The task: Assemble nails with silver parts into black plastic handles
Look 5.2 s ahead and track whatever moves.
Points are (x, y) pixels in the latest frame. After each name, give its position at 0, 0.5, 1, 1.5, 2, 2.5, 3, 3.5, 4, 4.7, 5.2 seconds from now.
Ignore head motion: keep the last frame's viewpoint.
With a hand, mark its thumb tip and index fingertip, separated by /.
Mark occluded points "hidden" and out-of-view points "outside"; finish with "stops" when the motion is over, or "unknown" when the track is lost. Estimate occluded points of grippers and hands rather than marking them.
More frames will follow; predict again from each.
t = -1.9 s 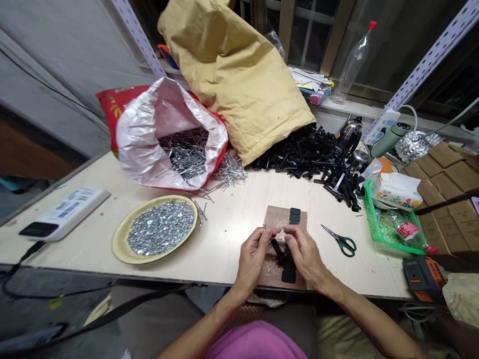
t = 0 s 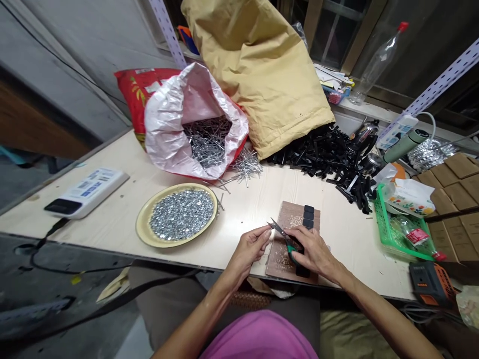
green-handled scissors: (286, 238) (270, 238) (269, 235) (269, 240) (271, 239) (271, 240) (286, 231) (291, 241) (282, 244) (280, 242) (278, 243)
black plastic handles with nail fitted: (254, 258) (244, 260) (238, 263) (238, 265) (238, 268) (238, 267) (236, 267) hidden hidden (242, 275) (241, 275)
left hand: (275, 230)/(276, 226) (263, 227)/(263, 231) (260, 228)/(261, 226) (261, 233)/(260, 235) (260, 232)/(261, 231) (262, 234)/(263, 233) (259, 231)/(263, 229) (267, 234)/(272, 231) (269, 239)/(275, 232) (269, 236)/(271, 230) (266, 235)/(268, 232)
right hand: (294, 249)/(281, 233) (269, 247)/(267, 243) (278, 246)/(267, 233) (267, 254)/(265, 246) (281, 245)/(270, 231) (281, 251)/(271, 236) (293, 239)/(285, 224) (298, 250)/(288, 230) (293, 256)/(277, 237) (291, 256)/(274, 238) (283, 255)/(270, 240)

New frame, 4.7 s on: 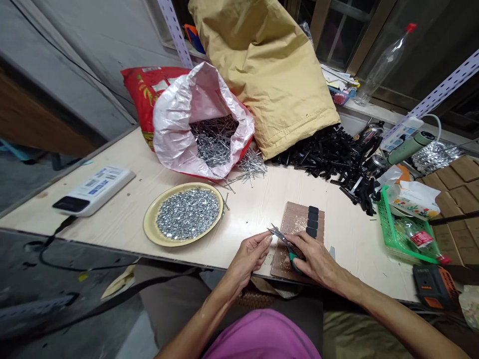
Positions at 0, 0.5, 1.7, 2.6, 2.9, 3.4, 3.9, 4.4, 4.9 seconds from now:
green-handled scissors: (287, 243) (284, 244) (288, 239) (287, 245) (303, 235) (344, 233) (349, 235) stops
black plastic handles with nail fitted: (249, 275) (248, 275) hidden hidden (252, 268) (269, 247) (289, 247) (339, 238) (329, 236)
left hand: (277, 237)/(277, 231) (273, 236)/(274, 233) (271, 234)/(273, 226) (277, 234)/(276, 228) (273, 230)/(274, 226) (281, 230)/(281, 229) (290, 238)/(291, 238) (297, 242)/(298, 228) (299, 246)/(299, 229)
right hand: (297, 257)/(280, 239) (289, 256)/(276, 241) (298, 250)/(284, 231) (289, 257)/(279, 238) (310, 241)/(302, 222) (349, 246)/(343, 227) (288, 246)/(280, 245) (336, 235)/(331, 238) (328, 231)/(326, 233)

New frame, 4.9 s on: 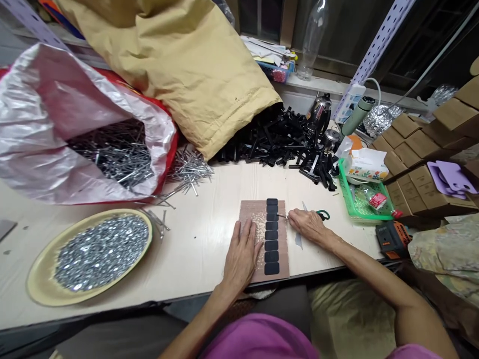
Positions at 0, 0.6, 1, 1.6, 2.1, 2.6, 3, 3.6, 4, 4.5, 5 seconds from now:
black plastic handles with nail fitted: (293, 220) (287, 251) (287, 251) (297, 230) (272, 235) (248, 237) (224, 234) (190, 232) (200, 229) (207, 229) (216, 231)
small silver part: hidden hidden hidden hidden hidden hidden hidden (139, 237) (156, 229) (173, 227) (189, 232)
left hand: (259, 241)/(257, 223) (256, 241)/(257, 222) (255, 240)/(256, 222) (256, 243)/(258, 224) (255, 233)/(267, 226) (110, 232)/(131, 234) (101, 229)/(118, 237) (122, 233)/(150, 227) (142, 227)/(165, 223) (165, 225)/(179, 225) (182, 228)/(192, 229)
right hand: (291, 216)/(291, 218) (285, 239)/(285, 245) (285, 252)/(286, 257) (287, 233)/(287, 235) (268, 230)/(276, 241) (234, 229)/(248, 237) (206, 232)/(218, 243) (174, 229)/(169, 232) (185, 226)/(181, 228) (196, 225)/(197, 227) (201, 226)/(212, 231)

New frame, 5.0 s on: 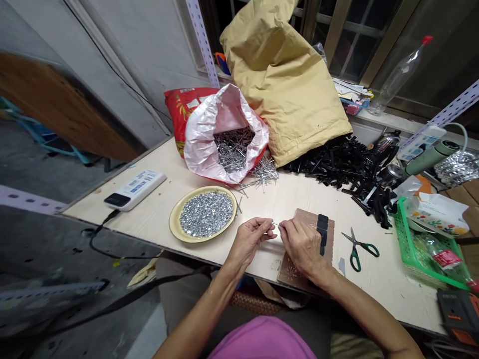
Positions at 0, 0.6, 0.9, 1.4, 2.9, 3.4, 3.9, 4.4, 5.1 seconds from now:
black plastic handles with nail fitted: (288, 231) (293, 235) stops
small silver part: (273, 225) (278, 230) (278, 230) (277, 228) (275, 227) (278, 229) stops
left hand: (274, 221)/(271, 224) (281, 227)/(277, 230) (281, 228)/(277, 230) (281, 228)/(277, 230) (276, 225)/(272, 227) (279, 228)/(276, 230) (282, 229)/(280, 230) stops
right hand: (281, 224)/(283, 231) (285, 230)/(287, 234) (284, 231)/(286, 236) (284, 232)/(284, 231) (289, 231)/(285, 230) stops

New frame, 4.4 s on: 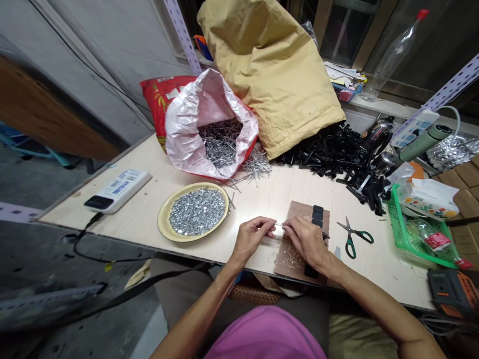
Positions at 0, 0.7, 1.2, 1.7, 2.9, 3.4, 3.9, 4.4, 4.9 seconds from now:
black plastic handles with nail fitted: (292, 229) (290, 228) (289, 230) (293, 230) (331, 228) (323, 264) (328, 243) (319, 347) hidden
left hand: (277, 222)/(275, 224) (278, 222)/(275, 225) (276, 222)/(274, 225) (276, 222)/(274, 226) (295, 240)/(301, 222) stops
right hand: (284, 226)/(282, 228) (282, 227)/(280, 229) (282, 229)/(276, 228) (282, 227)/(281, 223) (327, 234)/(324, 238) (322, 255)/(321, 259) (324, 245)/(321, 251) (298, 304)/(300, 314) (309, 313)/(297, 320)

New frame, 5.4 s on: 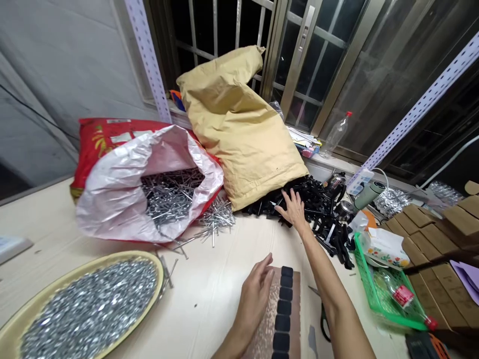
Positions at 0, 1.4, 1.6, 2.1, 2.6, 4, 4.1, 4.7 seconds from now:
bunch of black plastic handles: hidden (247, 249) (246, 249) (236, 256) (245, 257) (251, 254) (250, 251) (185, 287)
left hand: (270, 270)/(272, 255) (260, 249)/(263, 251) (259, 246)/(259, 239) (254, 241)/(250, 243) (260, 243)/(258, 242) (261, 246)/(258, 243) (262, 247)/(262, 245) (216, 279)/(209, 283)
right hand: (275, 207)/(280, 193) (274, 227)/(279, 229) (276, 219)/(278, 217) (278, 232)/(275, 234) (271, 251)/(268, 252) (263, 251)/(264, 246) (260, 257)/(259, 255) (213, 239)/(216, 241)

